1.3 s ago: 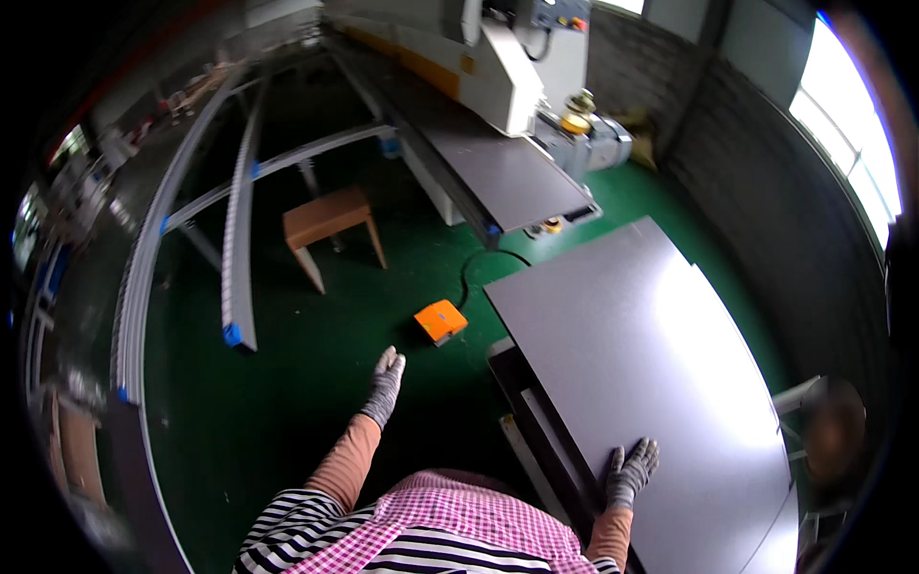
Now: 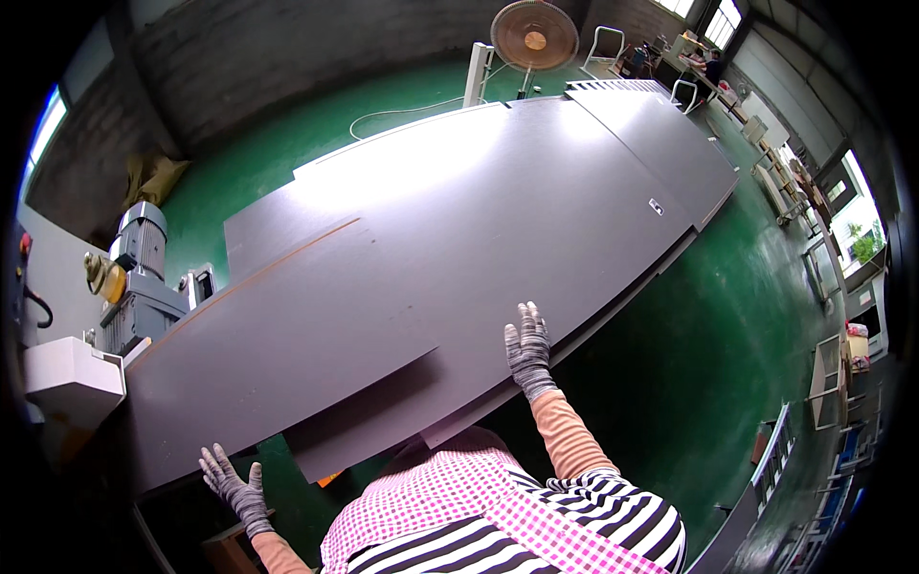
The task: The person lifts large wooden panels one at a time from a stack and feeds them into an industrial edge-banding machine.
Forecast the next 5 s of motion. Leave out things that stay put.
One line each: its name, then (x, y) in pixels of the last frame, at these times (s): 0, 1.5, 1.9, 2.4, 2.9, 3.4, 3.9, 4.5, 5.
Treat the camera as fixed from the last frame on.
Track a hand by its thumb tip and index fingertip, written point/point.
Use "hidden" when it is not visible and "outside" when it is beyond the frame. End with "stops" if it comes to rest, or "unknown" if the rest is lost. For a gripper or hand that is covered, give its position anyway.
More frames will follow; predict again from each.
long grey wooden panel: (251, 366) (388, 281) (455, 236) (513, 220) (563, 193) (622, 155) (536, 193) (498, 188) (518, 148)
left hand: (258, 463)/(214, 446) (236, 427)/(248, 414) (258, 411)/(269, 402) (330, 385)/(296, 383) (380, 349)/(384, 337) (564, 231)/(562, 240) (443, 340)/(416, 374) (396, 332)/(347, 358) (460, 245)/(424, 238)
right hand: (510, 327)/(524, 305) (543, 255)/(529, 258) (570, 236)/(556, 240) (604, 215)/(593, 219) (627, 197)/(618, 201) (672, 162)/(663, 158) (571, 206)/(558, 176) (572, 226)/(556, 186) (600, 192)/(601, 166)

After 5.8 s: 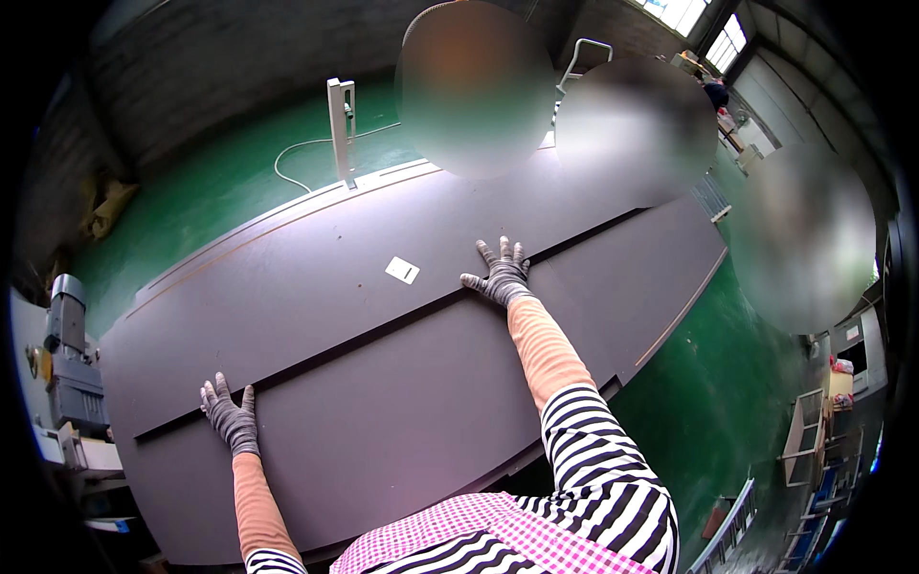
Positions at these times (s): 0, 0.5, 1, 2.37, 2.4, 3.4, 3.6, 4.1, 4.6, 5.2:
long grey wooden panel: (381, 265) (270, 316) (235, 392) (177, 567) stops
left hand: (247, 391)/(215, 375) (259, 378)/(225, 366) (267, 398)/(237, 390) (268, 509)/(239, 489) (268, 510)/(239, 490) (233, 524)/(209, 513) (229, 537)/(206, 529) outside unknown
right hand: (463, 281)/(484, 243) (477, 274)/(491, 237) (452, 303)/(467, 274) (321, 457)/(329, 422) (321, 457)/(329, 422) (309, 480)/(316, 448) (304, 522)/(298, 493) (354, 473)/(348, 463) (339, 446)/(338, 437) (305, 439)/(303, 437)

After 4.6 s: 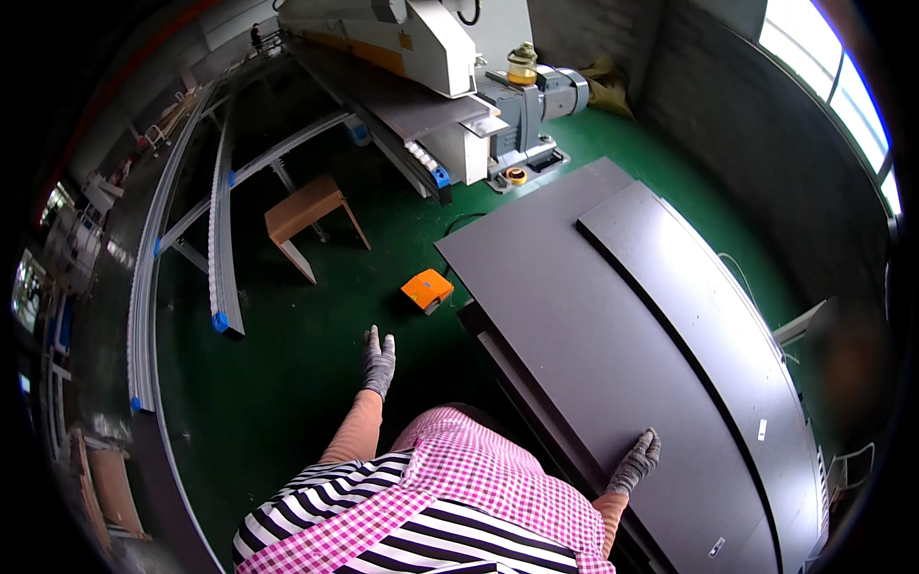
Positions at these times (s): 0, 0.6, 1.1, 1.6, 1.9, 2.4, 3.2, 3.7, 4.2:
long grey wooden panel: (395, 98) (395, 98) (395, 98) (395, 98) (395, 98) (546, 152) (457, 127) (505, 158) (475, 119)
right hand: (650, 433)/(649, 429) (642, 401)/(638, 398) (611, 363)/(605, 362) (604, 356)/(578, 348) (598, 371)/(571, 358) (590, 355)/(573, 342) (601, 336)/(587, 325) (592, 324)/(580, 316) (572, 295)/(566, 294)

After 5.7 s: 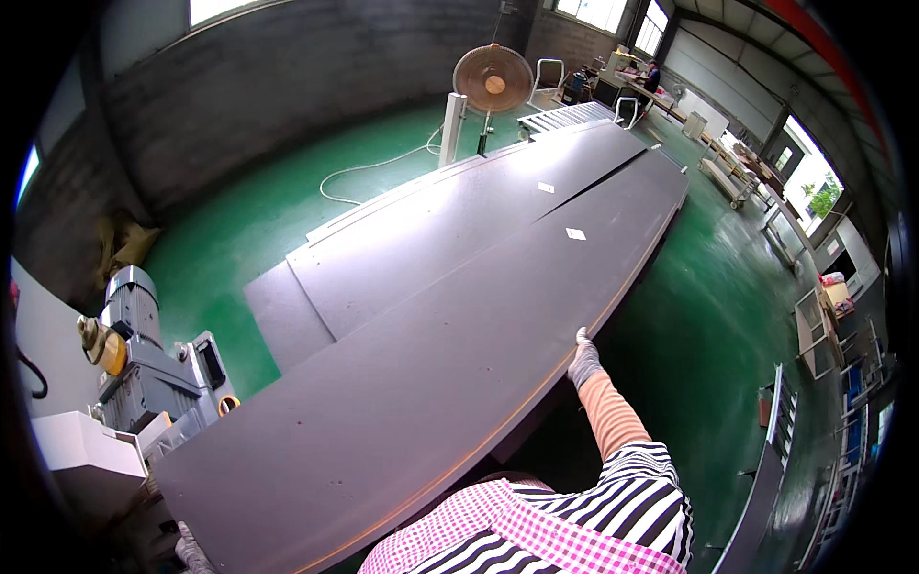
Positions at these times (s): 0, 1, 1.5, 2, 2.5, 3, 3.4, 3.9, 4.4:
long grey wooden panel: (467, 330) (556, 277) (560, 264) (557, 268) (579, 258) (538, 264) stops
left hand: (180, 523)/(186, 531) (450, 450)/(408, 433) (444, 439)/(401, 424) (431, 443)/(393, 428) (414, 461)/(386, 449) (440, 444)/(412, 435) (436, 444)/(407, 438) (435, 451)/(408, 443) (434, 452)/(407, 445)
right hand: (584, 322)/(572, 336) (596, 287)/(614, 279) (583, 298)/(598, 288) (575, 309)/(587, 299) (577, 306)/(592, 295) (562, 307)/(570, 291) (528, 308)/(536, 289) stops

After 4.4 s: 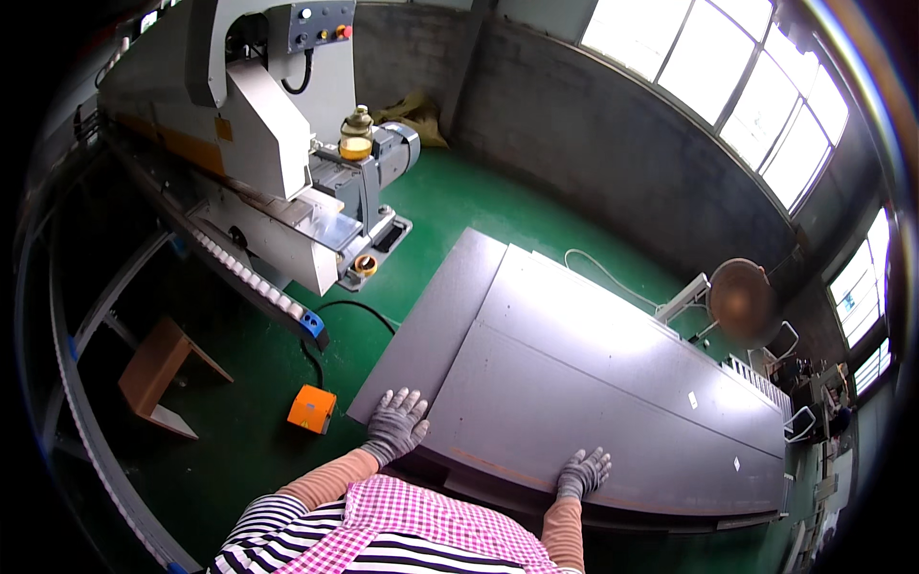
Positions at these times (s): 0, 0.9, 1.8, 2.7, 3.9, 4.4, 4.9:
left hand: (425, 424)/(422, 401) (423, 422)/(423, 401) (402, 427)/(399, 401) (337, 455)/(336, 447) (307, 484)/(305, 488) (312, 488)/(310, 491) (311, 493)/(310, 497)
right hand: (582, 452)/(603, 451) (584, 454)/(605, 453) (567, 445)/(589, 442) (509, 417)/(541, 414) (505, 417)/(534, 413) unknown

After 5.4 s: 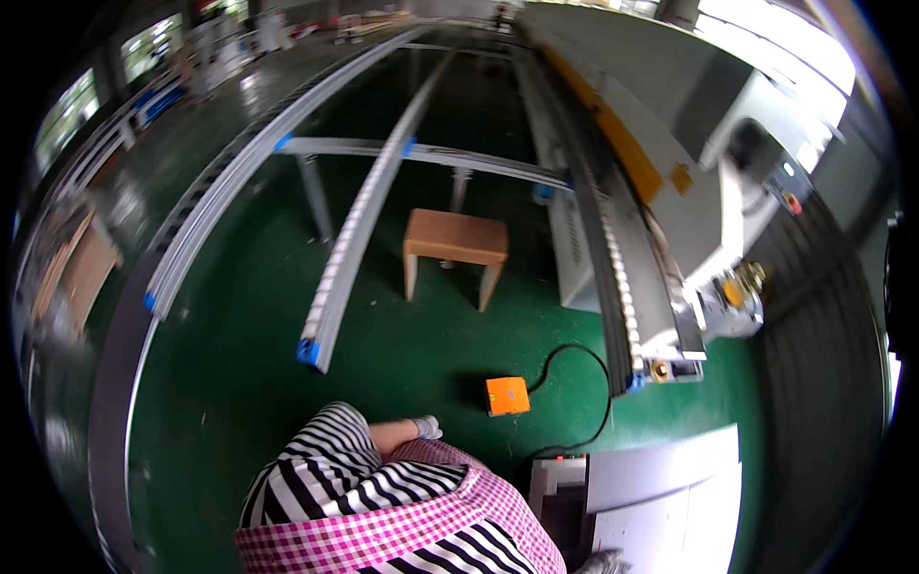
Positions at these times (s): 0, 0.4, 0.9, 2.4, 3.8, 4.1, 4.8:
left hand: (443, 435)/(434, 433) (434, 433)/(427, 430) (430, 437)/(424, 436) (414, 435)/(410, 435) (449, 412)/(447, 412) (447, 424)/(445, 426) (442, 425)/(440, 428)
right hand: (622, 546)/(624, 565) (623, 492)/(638, 502) (620, 474)/(639, 481) (617, 548)/(628, 560) (608, 558)/(617, 568) stops

